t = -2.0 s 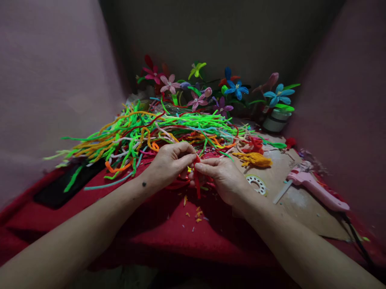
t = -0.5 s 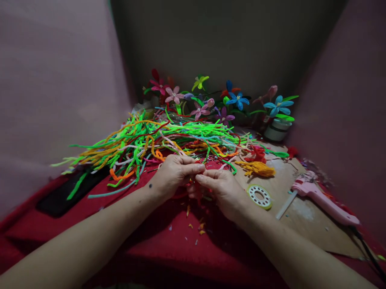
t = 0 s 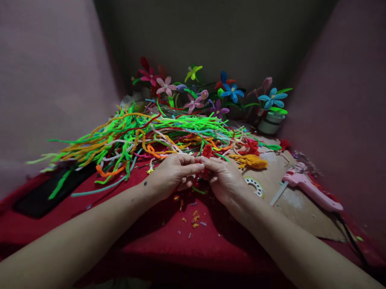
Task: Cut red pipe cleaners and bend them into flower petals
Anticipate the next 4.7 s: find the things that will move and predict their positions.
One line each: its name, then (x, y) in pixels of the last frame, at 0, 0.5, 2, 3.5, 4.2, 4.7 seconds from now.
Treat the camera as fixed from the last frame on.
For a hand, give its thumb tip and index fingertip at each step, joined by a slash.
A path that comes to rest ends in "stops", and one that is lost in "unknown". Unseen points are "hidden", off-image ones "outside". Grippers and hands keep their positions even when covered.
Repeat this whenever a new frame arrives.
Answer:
red pipe cleaner: (207, 157) (205, 159) (195, 165) (195, 163) (200, 161) (200, 160)
left hand: (205, 165)/(202, 171) (200, 165)/(201, 162) (192, 171)/(189, 175) (191, 173)/(188, 183) (198, 172)/(195, 161) (195, 180)/(197, 171)
right hand: (200, 159)/(201, 163) (205, 156)/(206, 156) (199, 171)/(206, 179) (194, 173)/(204, 182) (197, 164)/(197, 166) (201, 160)/(202, 168)

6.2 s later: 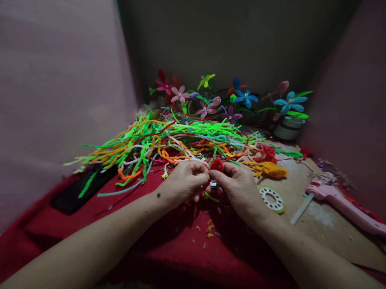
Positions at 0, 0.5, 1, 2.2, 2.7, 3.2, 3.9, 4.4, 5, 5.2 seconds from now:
red pipe cleaner: (216, 166) (208, 161) (211, 163) (210, 164) (210, 165) (206, 162) (211, 157) (215, 167) (207, 172) (208, 174)
left hand: (213, 177)/(210, 183) (206, 170)/(203, 173) (207, 170)/(208, 171) (212, 176)/(205, 182) (208, 176)/(204, 181) (206, 173)/(202, 176) (201, 170)/(194, 173) (213, 167)/(212, 177) (207, 175)/(199, 185) (207, 172)/(205, 177)
right hand: (211, 170)/(210, 173) (208, 174)/(208, 183) (210, 173)/(213, 175) (214, 170)/(224, 170) (208, 172)/(210, 172) (209, 173)/(214, 176) (241, 154)/(252, 141) (228, 172)/(228, 157) (218, 181)/(218, 165) (211, 182)/(214, 180)

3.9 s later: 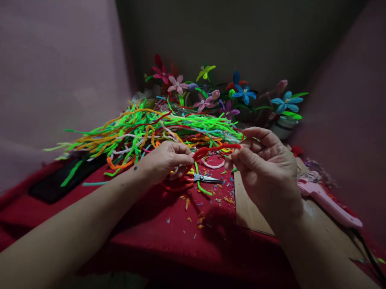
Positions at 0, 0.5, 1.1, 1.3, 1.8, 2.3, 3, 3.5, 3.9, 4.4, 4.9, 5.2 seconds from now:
red pipe cleaner: (206, 150) (210, 160) (202, 164) (202, 167) (196, 139) (198, 155) (199, 163) (200, 163) (199, 163) (205, 159) stops
left hand: (195, 163)/(188, 166) (208, 160)/(207, 170) (202, 167)/(193, 178) (202, 165)/(199, 170) (191, 145)/(191, 155) (199, 165)/(202, 164) (199, 168)/(200, 174) (203, 167)/(200, 172) (201, 167)/(197, 173) (204, 171)/(203, 171) (203, 177)/(203, 181) (208, 166)/(208, 164)
right hand: (237, 148)/(250, 135) (223, 166)/(223, 151) (213, 173)/(213, 158) (205, 175)/(208, 173) (215, 160)/(219, 161) (205, 167)/(207, 164) (206, 171)/(202, 172) (202, 174)/(200, 180) (206, 171)/(210, 187) (205, 164)/(205, 173) (202, 168)/(203, 171) (202, 168)/(205, 173)

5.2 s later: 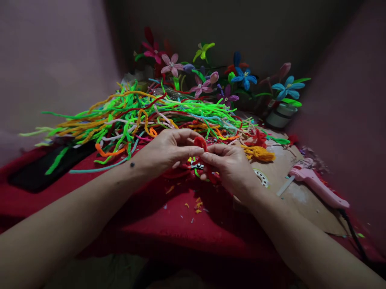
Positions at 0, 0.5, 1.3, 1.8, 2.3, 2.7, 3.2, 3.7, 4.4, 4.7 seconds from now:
red pipe cleaner: (201, 145) (202, 153) (204, 152) (201, 154) (199, 159) (201, 163) (198, 156) (199, 158) (203, 158) (203, 156)
left hand: (206, 152)/(205, 150) (203, 144)/(205, 145) (207, 148)/(209, 151) (205, 148)/(203, 150) (202, 144)/(201, 146) (201, 151)/(200, 152) (200, 147)/(195, 153) (202, 152)/(193, 160) (205, 149)/(201, 155) (205, 144)/(199, 154)
right hand: (199, 154)/(203, 159) (205, 156)/(204, 171) (206, 154)/(209, 161) (204, 159)/(203, 167) (201, 154)/(196, 156) (200, 159)/(198, 159) (196, 161)/(200, 169) (196, 162)/(201, 172) (198, 158)/(203, 173) (195, 159)/(203, 172)

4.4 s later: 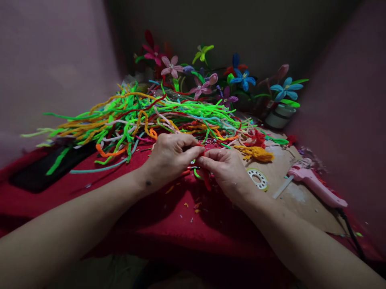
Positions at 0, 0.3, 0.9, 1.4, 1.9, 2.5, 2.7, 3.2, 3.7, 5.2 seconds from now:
red pipe cleaner: (202, 157) (202, 156) (202, 159) (201, 152) (212, 144) (204, 143) (201, 145) (201, 145) (207, 147) (202, 152)
left hand: (204, 148)/(201, 155) (204, 144)/(198, 154) (204, 148)/(197, 157) (203, 141)/(198, 152) (208, 151)/(200, 159) (202, 149)/(194, 158) (205, 148)/(198, 152) (206, 146)/(205, 148) (209, 149)/(209, 154) (209, 144)/(204, 147)
right hand: (197, 158)/(202, 172) (194, 158)/(202, 172) (194, 161)/(198, 174) (197, 156)/(204, 170) (207, 143)/(212, 156) (205, 144)/(203, 148) (202, 148)/(203, 153) (203, 148)/(202, 154) (208, 153)/(207, 157) (200, 154)/(206, 157)

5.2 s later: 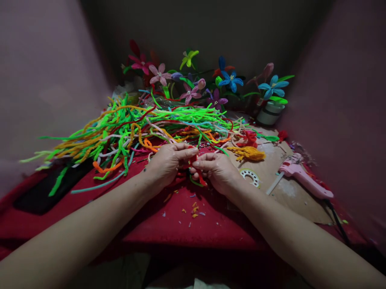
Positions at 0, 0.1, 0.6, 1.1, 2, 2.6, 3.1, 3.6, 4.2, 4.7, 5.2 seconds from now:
red pipe cleaner: (195, 161) (196, 161) (200, 163) (200, 171) (205, 152) (213, 144) (210, 146) (202, 154) (204, 151) (202, 151) (202, 159)
left hand: (200, 153)/(196, 155) (201, 151)/(195, 155) (205, 149)/(201, 151) (203, 149)/(200, 155) (201, 158)/(196, 162) (210, 153)/(203, 160) (210, 163)/(203, 165) (202, 151)/(196, 156) (202, 156)/(197, 162) (202, 158)/(195, 166) (203, 161)/(196, 165)
right hand: (193, 163)/(199, 164) (192, 163)/(197, 165) (194, 161)/(196, 163) (195, 164)/(199, 168) (200, 152)/(209, 161) (208, 143)/(208, 148) (206, 146)/(210, 155) (206, 143)/(205, 152) (202, 152)/(203, 149) (201, 152)/(198, 146) (204, 150)/(202, 149)

